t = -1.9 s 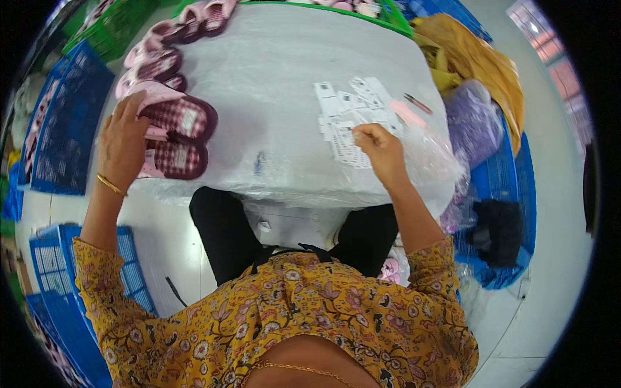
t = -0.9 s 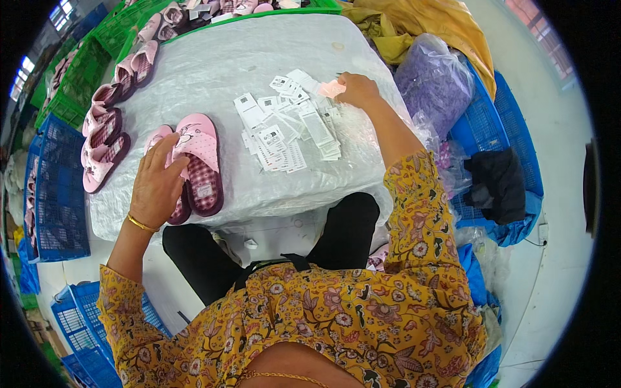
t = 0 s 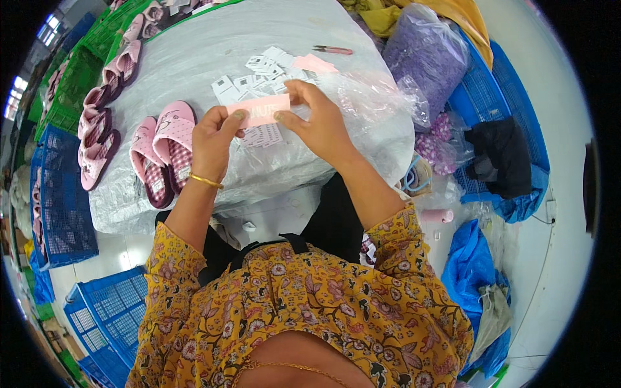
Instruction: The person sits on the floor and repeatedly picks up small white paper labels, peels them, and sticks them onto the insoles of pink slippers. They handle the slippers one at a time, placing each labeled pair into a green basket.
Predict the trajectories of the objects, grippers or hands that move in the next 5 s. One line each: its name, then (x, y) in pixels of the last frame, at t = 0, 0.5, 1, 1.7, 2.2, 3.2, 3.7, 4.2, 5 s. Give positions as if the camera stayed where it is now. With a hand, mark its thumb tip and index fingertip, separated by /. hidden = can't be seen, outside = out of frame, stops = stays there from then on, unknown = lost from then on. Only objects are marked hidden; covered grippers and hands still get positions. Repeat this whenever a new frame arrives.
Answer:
pink paper tag: (259, 111) (287, 152) (346, 87) (331, 84) (337, 171) (326, 184) (332, 181) (333, 185) (327, 207)
thin tag string: hidden hidden hidden (366, 184) (340, 201) (333, 200) (330, 213) (331, 216) (332, 223)
left hand: (245, 114)/(243, 121) (284, 151)/(274, 148) (345, 80)/(345, 84) (320, 74)/(326, 74) (327, 154)/(336, 158) (319, 181)/(319, 176) (318, 190)/(323, 182) (318, 192)/(326, 184) (315, 187)/(309, 186)
right hand: (280, 113)/(286, 91) (307, 147)/(310, 140) (330, 137)/(333, 134) (376, 156)/(373, 154) (339, 184)/(340, 184) (341, 182)/(339, 167) (334, 187)/(335, 176) (334, 188)/(336, 180) (331, 201)/(335, 185)

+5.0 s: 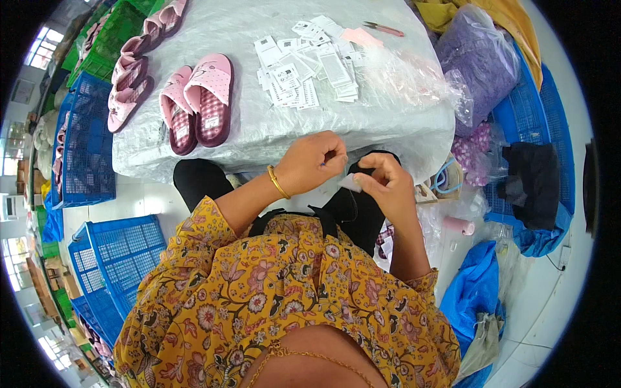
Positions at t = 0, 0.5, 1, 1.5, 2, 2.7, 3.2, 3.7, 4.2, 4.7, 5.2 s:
pink paper tag: (351, 182) (346, 179) (341, 176) (325, 160) (315, 160) (317, 167) hidden hidden hidden hidden hidden
thin tag string: (353, 202) (351, 158) (343, 165) (316, 98) (313, 106) (308, 118) (322, 134) (349, 140) (358, 144) hidden hidden
long white QR code label: hidden hidden hidden hidden (269, 51) (269, 51) (269, 51) (278, 57) (270, 51) (249, 50) (295, 112)
left hand: (343, 159)/(338, 158) (286, 104)/(276, 88) (287, 105)/(284, 94) (280, 94)/(273, 84) (288, 99)/(284, 93) (292, 117)/(282, 115) (266, 78)/(257, 78) (274, 49)/(264, 43) (252, 40)/(245, 37) (214, 15)/(214, 13) (282, 107)/(263, 79)
right hand: (357, 178)/(365, 164) (350, 163)/(351, 161) (345, 165)/(346, 163) (316, 96)/(321, 93) (301, 92)/(304, 90) (309, 120)/(313, 119) (325, 135)/(328, 131) (349, 145)/(351, 141) (359, 148)/(362, 142) (353, 115)/(357, 107) (315, 113)/(318, 109)

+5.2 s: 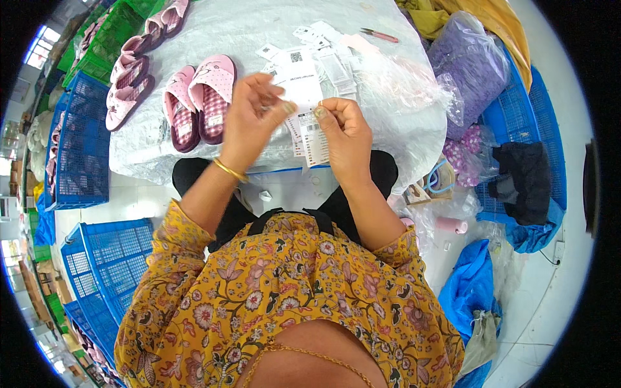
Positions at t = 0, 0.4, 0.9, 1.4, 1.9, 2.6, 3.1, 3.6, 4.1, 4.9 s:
thin tag string: hidden hidden hidden (330, 132) (323, 142) (313, 155) (325, 149) (330, 147) (336, 146) (344, 149)
long white QR code label: (306, 107) (307, 127) (302, 157) (303, 150) (311, 146) (310, 158) (319, 175) (323, 161) (331, 155) (335, 155)
white label with gray text: hidden hidden hidden hidden hidden hidden hidden hidden (325, 64) (297, 71)
left hand: (287, 105)/(270, 78) (300, 133)/(289, 109) (304, 139)/(298, 118) (307, 132)/(305, 130) (308, 138)/(306, 134) (309, 149)/(307, 152) (301, 90)/(294, 81) (302, 84)/(287, 75) (326, 78)/(320, 51) (287, 65)/(290, 62)
right hand: (319, 112)/(321, 108) (319, 130)/(322, 123) (320, 142)/(324, 135) (333, 133)/(335, 127) (324, 147)/(329, 131) (318, 163)/(319, 158) (326, 155)/(329, 152) (331, 154)/(334, 152) (338, 151)/(339, 151) (345, 155)/(345, 155)

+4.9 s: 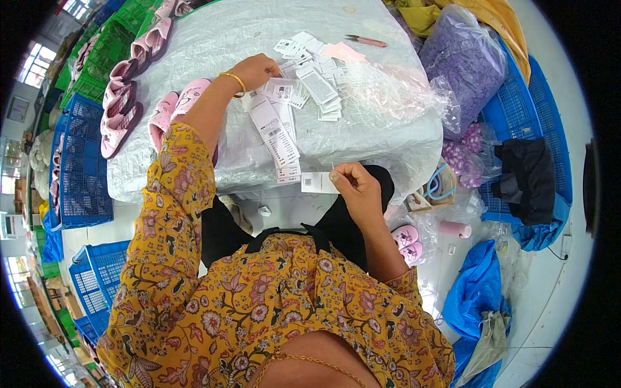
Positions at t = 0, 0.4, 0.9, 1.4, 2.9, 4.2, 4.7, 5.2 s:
thin tag string: (333, 169) (332, 167) (330, 168) (331, 168) (305, 150) (329, 166) (322, 173) (322, 171)
long white QR code label: (318, 182) (313, 183) (312, 185) (314, 185) (311, 178) (301, 187) (296, 206) (299, 196)
white label with gray text: (281, 87) (280, 85) (275, 84) (267, 69) (319, 113) (330, 182) (326, 195) (325, 189)
left hand: (270, 82)/(274, 79) (262, 87)/(263, 81) (263, 90)/(265, 79) (251, 74)/(245, 78) (292, 137)/(296, 135) (304, 170)/(303, 169) (282, 105)/(276, 91) (279, 96)/(271, 87)
right hand: (333, 176)/(334, 175) (331, 174)/(332, 175) (331, 174)/(331, 175) (332, 176)/(332, 177) (308, 154)/(316, 137) (342, 167)/(344, 150) (325, 172)/(325, 167) (324, 174)/(325, 169)

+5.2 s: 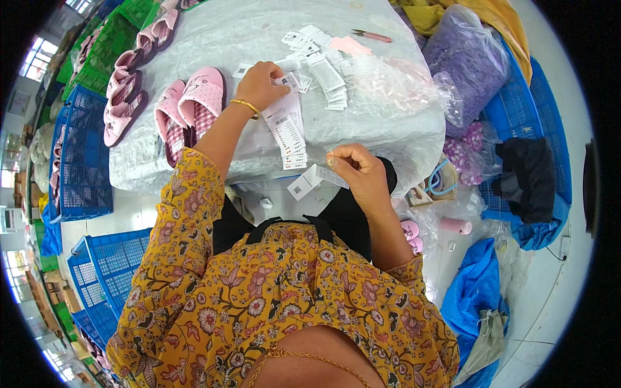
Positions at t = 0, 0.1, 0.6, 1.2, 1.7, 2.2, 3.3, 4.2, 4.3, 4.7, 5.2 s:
pink slipper with plaid insole: (202, 106) (202, 106) (202, 106) (202, 106) (202, 106) (202, 106) (185, 113) (185, 109) (186, 109) (185, 108) (159, 117)
pink slipper with plaid insole: (172, 122) (172, 122) (172, 122) (172, 122) (172, 122) (172, 122) (178, 119) (184, 119) stops
thin tag string: (328, 158) (330, 158) (324, 140) (323, 134) (320, 150) (317, 167) (201, 118) (207, 120) (207, 120) (205, 118) (186, 119)
long white QR code label: (305, 182) (303, 181) (308, 193) (300, 185) (310, 194) (304, 200) (203, 184) (210, 177) (211, 178) (213, 176) (206, 182)
white label with gray text: (331, 177) (332, 176) (334, 179) (326, 176) (327, 190) hidden (222, 178) (231, 177) (232, 175) (226, 177) (222, 177)
small white printed label: (289, 82) (288, 82) (306, 98) (331, 120) (325, 148) hidden hidden hidden hidden hidden hidden
left hand: (285, 86)/(278, 78) (284, 83)/(276, 77) (294, 95)/(295, 89) (315, 120)/(317, 113) (319, 140)/(319, 143) (313, 161)/(314, 157) (198, 112)/(197, 109) (202, 115)/(205, 109) (202, 115)/(204, 109) (199, 110)/(199, 107) (174, 121)/(171, 116)
right hand: (330, 161)/(330, 157) (332, 161)/(331, 156) (321, 147)/(324, 128) (321, 138)/(327, 125) (319, 154)/(325, 144) (319, 171)/(319, 164) (202, 127)/(206, 119) (210, 126)/(216, 113) (209, 125)/(216, 113) (207, 124)/(215, 113) (193, 114)/(195, 111)

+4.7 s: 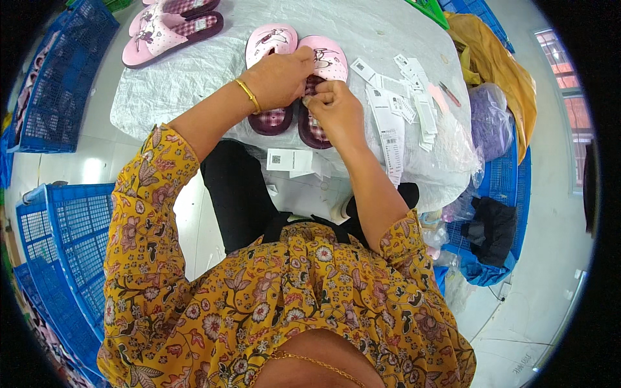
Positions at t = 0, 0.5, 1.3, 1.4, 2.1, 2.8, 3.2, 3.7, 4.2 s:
pink slipper with plaid insole: (270, 78) (270, 78) (287, 99) stops
thin tag string: (306, 92) (309, 88) hidden hidden hidden hidden hidden hidden (330, 159)
long white QR code label: (288, 161) (301, 172) (318, 167) (320, 167) hidden hidden hidden (348, 175) (334, 162)
white label with gray text: (308, 169) (329, 174) hidden hidden hidden hidden hidden hidden hidden
left hand: (301, 79)/(301, 76) (294, 82)/(296, 74) (274, 96)/(278, 75) (274, 95)/(280, 76) (284, 87)/(300, 85) (291, 90)/(300, 85) (289, 87)/(299, 77) (283, 77)/(294, 69) (285, 83)/(290, 77)
right hand: (308, 101)/(318, 92) (320, 88)/(317, 84) (305, 112)/(309, 101) (305, 111)/(310, 99) (307, 108)/(313, 93) (306, 104)/(311, 92) (306, 101)/(314, 91) (352, 180)/(346, 164) (357, 163)/(353, 155)

